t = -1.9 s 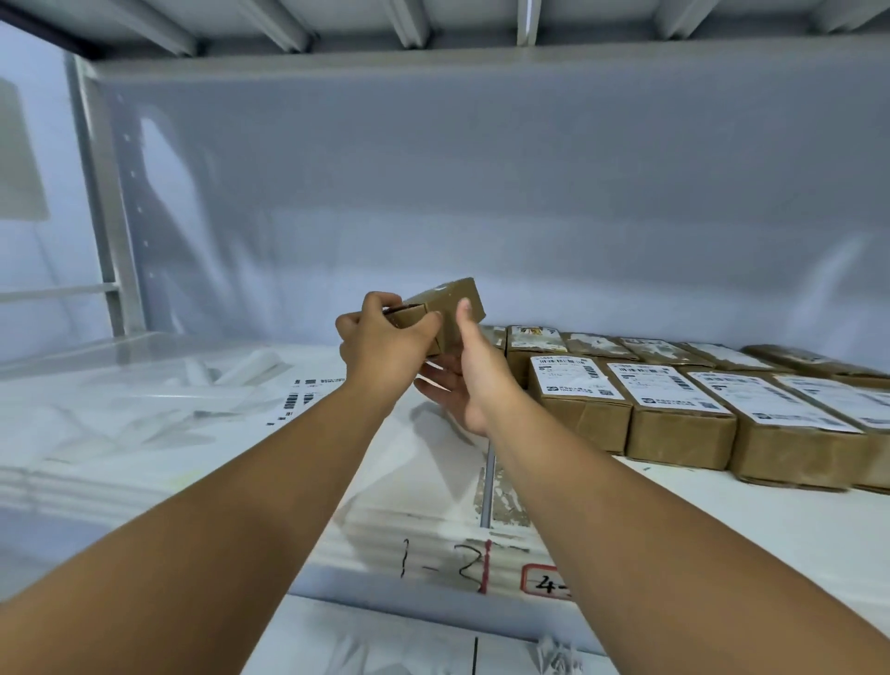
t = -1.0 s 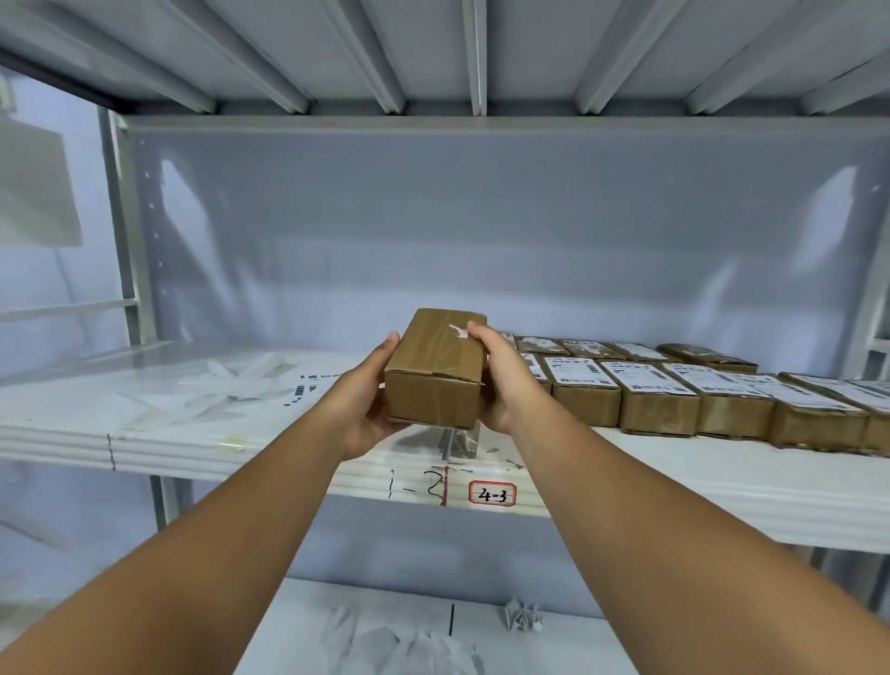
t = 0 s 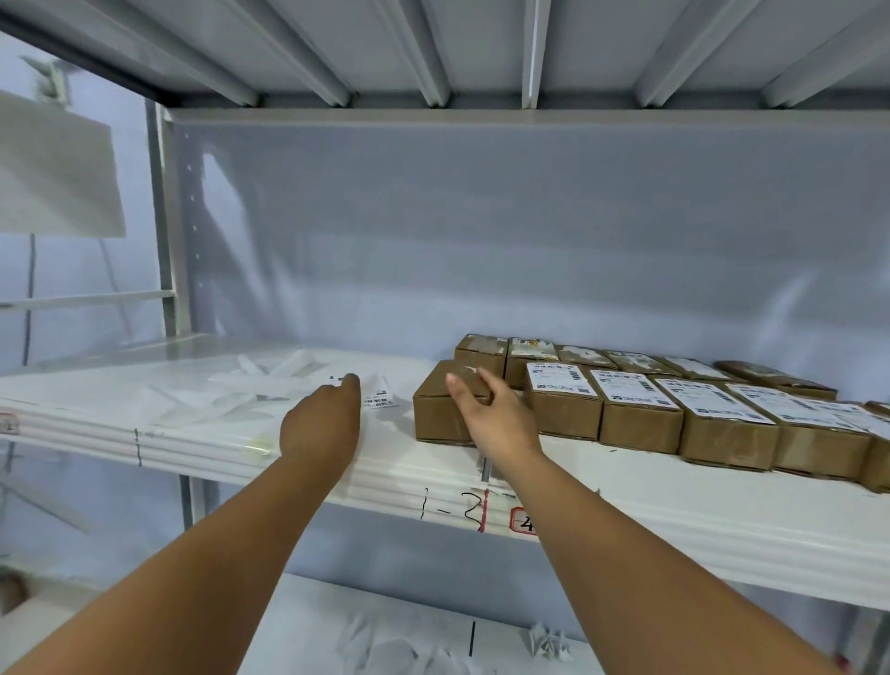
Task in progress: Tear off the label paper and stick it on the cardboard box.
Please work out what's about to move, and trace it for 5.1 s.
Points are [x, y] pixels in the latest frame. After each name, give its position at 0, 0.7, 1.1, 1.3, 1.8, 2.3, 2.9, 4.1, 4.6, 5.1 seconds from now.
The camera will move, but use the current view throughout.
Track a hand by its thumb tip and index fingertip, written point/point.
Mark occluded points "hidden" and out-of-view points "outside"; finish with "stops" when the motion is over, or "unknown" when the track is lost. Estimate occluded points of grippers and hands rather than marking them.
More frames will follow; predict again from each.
brown cardboard box: [448, 404] [468, 401] stops
white shipping label: [369, 391] [369, 391] [322, 384] [321, 384] [317, 358] [366, 282] [474, 303] [451, 323] [449, 325] [457, 328]
left hand: [326, 412]/[343, 377] [290, 394]/[271, 369] [310, 388]/[323, 373] [310, 389]/[314, 386] [317, 367]/[327, 368] [387, 318]/[409, 319] [479, 345]/[505, 335] [465, 346]/[479, 344] [462, 348]/[471, 353] [471, 344]/[470, 356]
right hand: [454, 368]/[475, 361] [344, 405]/[328, 398] [342, 407]/[351, 403] [352, 397]/[357, 393] [361, 356]/[354, 375] [404, 316]/[395, 289] [495, 335]/[484, 315] [480, 350]/[468, 329] [475, 353]/[462, 334] [480, 350]/[471, 367]

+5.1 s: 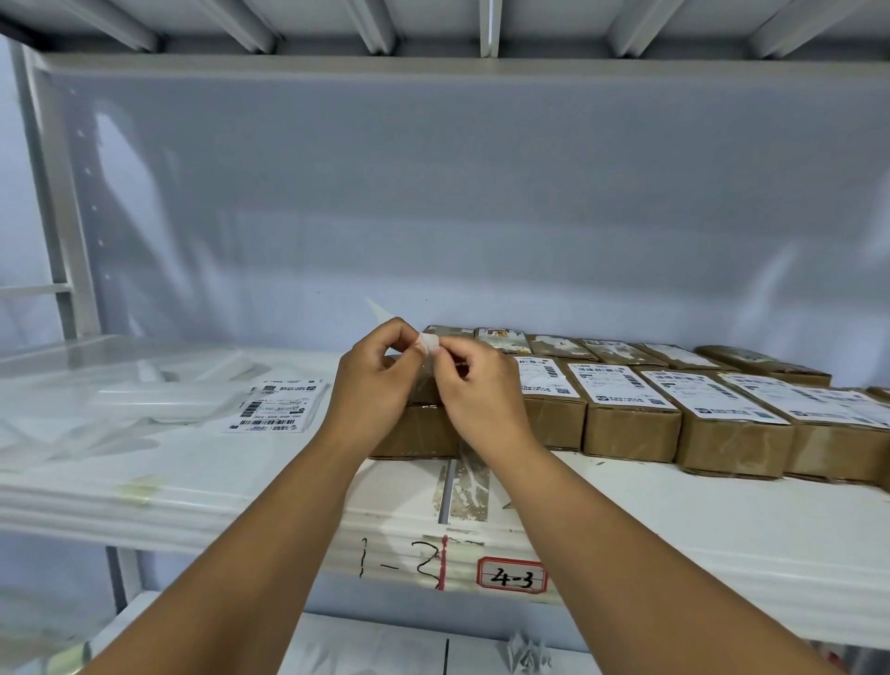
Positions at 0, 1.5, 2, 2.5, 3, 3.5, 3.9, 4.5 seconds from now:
white shipping label: [394, 322] [416, 321] [426, 329] [433, 329] [427, 296] [436, 285] [441, 290] [459, 370]
translucent label backing paper: hidden [170, 373] [205, 361] stops
left hand: [423, 340]/[423, 356] [186, 402]/[203, 361] [253, 392]/[247, 403] [397, 315]/[384, 305] [411, 339]/[382, 309] [411, 329]/[381, 301] [342, 288]/[380, 299] [423, 332]/[418, 322]
right hand: [435, 347]/[425, 369] [453, 339]/[445, 328] [436, 354]/[437, 338] [431, 359]/[432, 340] [443, 342]/[438, 324] [453, 330]/[486, 299] [469, 337]/[500, 293] [476, 326]/[507, 290]

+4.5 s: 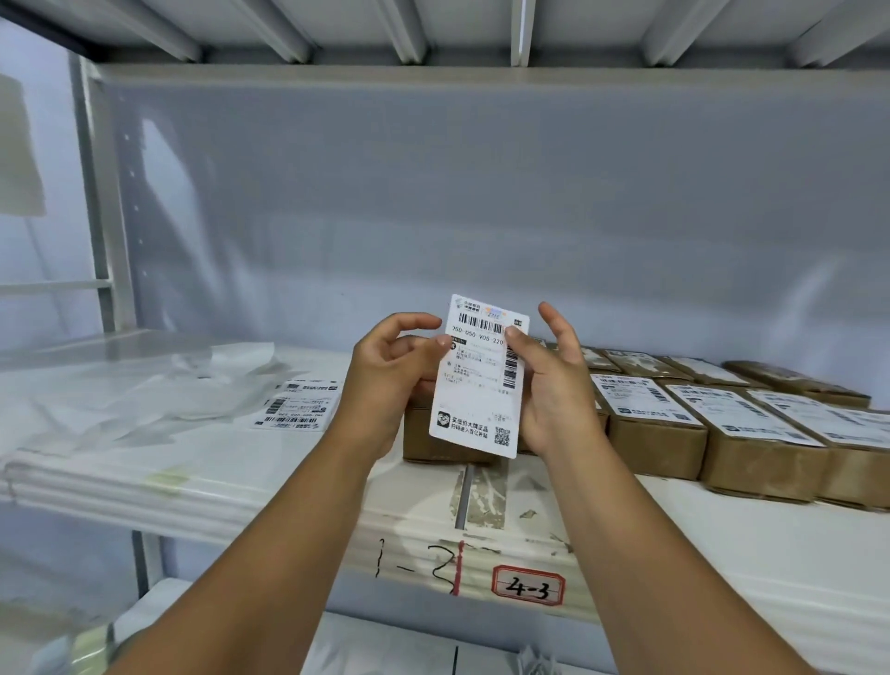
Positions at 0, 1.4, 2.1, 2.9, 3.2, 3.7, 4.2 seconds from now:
white shipping label: [480, 376] [451, 339] [450, 356] [455, 367] [452, 379] [451, 382] [443, 387]
left hand: [445, 337]/[442, 328] [421, 353]/[434, 348] [416, 362]/[428, 358] [427, 375]/[435, 378] [421, 375]/[430, 381] [418, 376]/[428, 386] [420, 350]/[449, 364]
right hand: [499, 333]/[531, 298] [484, 355]/[471, 356] [473, 371]/[463, 374] [470, 384]/[467, 387] [471, 382]/[465, 385] [477, 379]/[471, 380] [466, 377]/[450, 383]

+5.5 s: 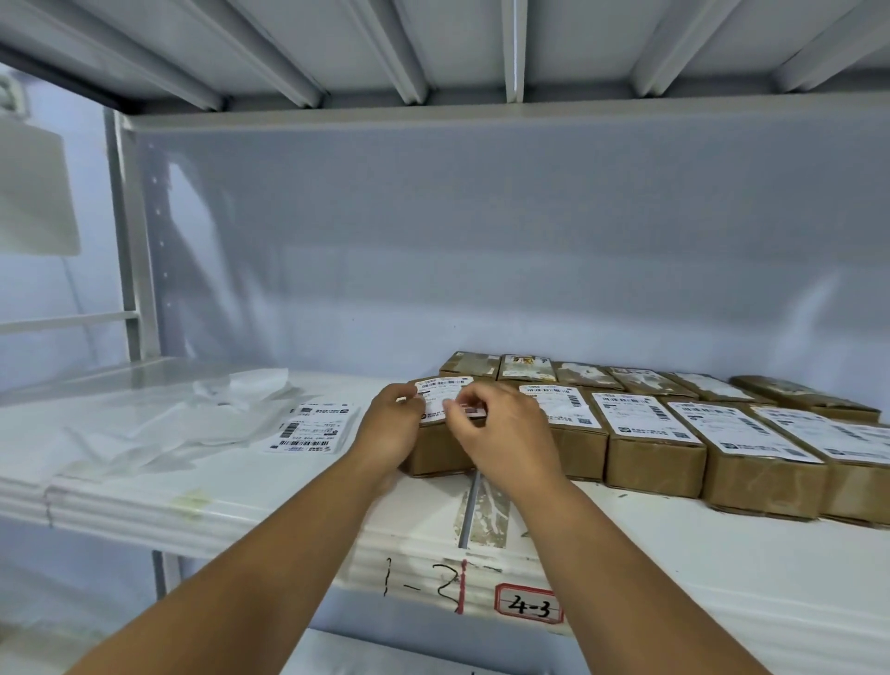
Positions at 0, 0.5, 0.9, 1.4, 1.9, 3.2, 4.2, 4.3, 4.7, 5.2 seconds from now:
brown cardboard box: [439, 430] [457, 425] [455, 424] [484, 408] stops
taped cardboard box with pen mark: [470, 366] [470, 366] [470, 366] [481, 369] [448, 369] [425, 414] [464, 485] [463, 484] [461, 493] [461, 493]
white shipping label: [444, 397] [469, 396] [468, 399] [478, 403] stops
left hand: [419, 398]/[425, 386] [448, 367]/[450, 387] [434, 376]/[440, 385] [469, 366]/[481, 368] [457, 360]/[430, 365] [453, 455]/[398, 398] [488, 502]/[446, 463] [480, 496]/[444, 462] [340, 465]/[337, 451] [321, 445]/[326, 456]
right hand: [448, 398]/[455, 399] [472, 404]/[468, 396] [473, 409]/[462, 393] [456, 396]/[457, 401] [463, 394]/[462, 401] [434, 403]/[462, 382] [491, 446]/[485, 430] [487, 447]/[484, 431] [422, 397]/[405, 413] [358, 416]/[362, 417]

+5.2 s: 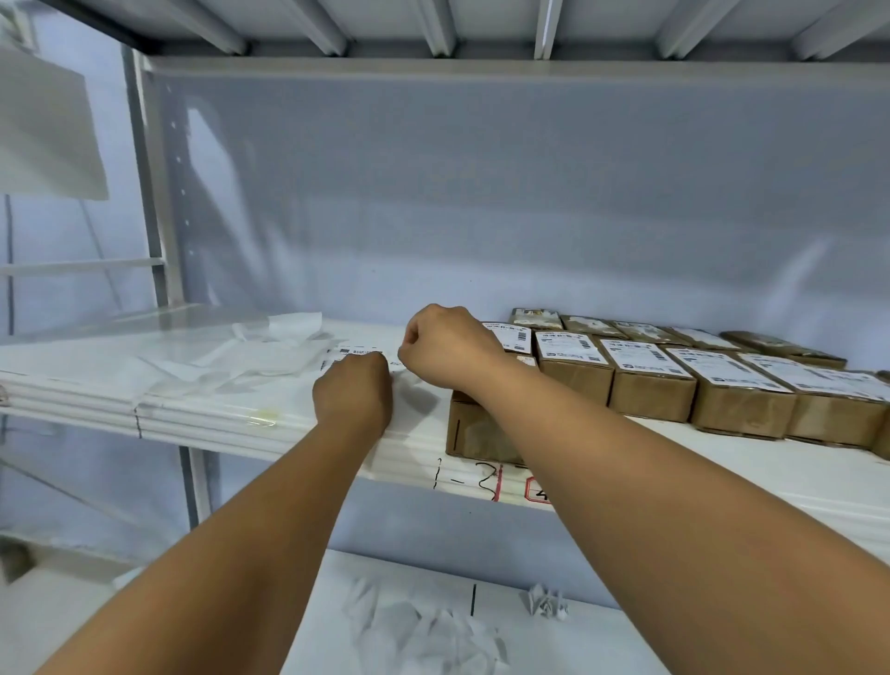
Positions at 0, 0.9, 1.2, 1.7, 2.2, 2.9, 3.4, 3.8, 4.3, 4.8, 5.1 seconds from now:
white shipping label: [356, 358] [508, 291] [527, 300] [558, 299] [552, 305] [529, 333] [513, 332] [516, 330] [515, 274] [460, 260] [449, 297]
translucent label backing paper: hidden hidden hidden hidden hidden hidden hidden hidden [407, 320] [289, 325] [285, 325]
left hand: [368, 376]/[372, 385] [460, 339]/[479, 318] [472, 339]/[478, 307] [503, 332]/[508, 315] [499, 329]/[503, 319] [516, 323]/[533, 325] [512, 295]/[527, 300] [507, 289]/[525, 299] [347, 355]/[354, 338] [316, 357]/[307, 343] [288, 375]/[294, 338]
right hand: [409, 347]/[409, 349] [554, 273]/[544, 278] [601, 298]/[601, 290] [617, 319]/[623, 310] [607, 326]/[608, 318] [549, 296]/[556, 284] [521, 297]/[506, 281] [523, 278]/[511, 287] [595, 278]/[582, 270] [465, 278]/[454, 270] [456, 308]/[442, 296]

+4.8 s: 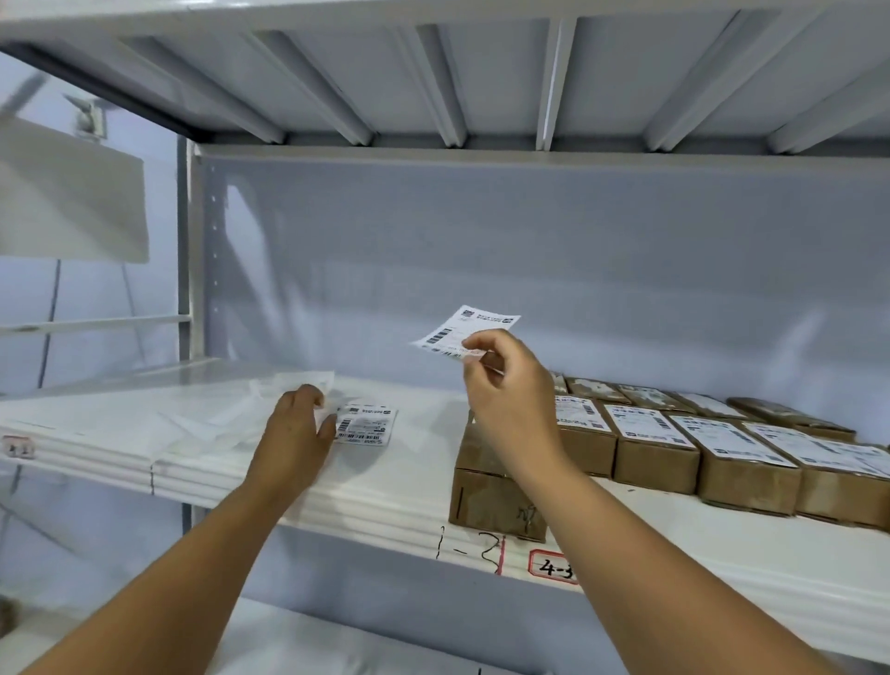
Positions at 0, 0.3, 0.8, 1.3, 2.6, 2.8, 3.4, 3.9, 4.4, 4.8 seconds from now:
white shipping label: [466, 333] [455, 365] [474, 366] [537, 390] [518, 403] [516, 414] [512, 423] stops
left hand: [327, 418]/[319, 405] [299, 435]/[306, 398] [301, 407]/[311, 391] [504, 313]/[522, 321] [481, 411]/[494, 409] [488, 418]/[499, 414] [489, 422]/[492, 417] [490, 424]/[493, 420] stops
right hand: [470, 351]/[459, 343] [461, 377]/[448, 365] [492, 410]/[469, 382] [556, 306]/[528, 350] [535, 429]/[550, 408] [534, 429]/[537, 405] [526, 436]/[520, 431] stops

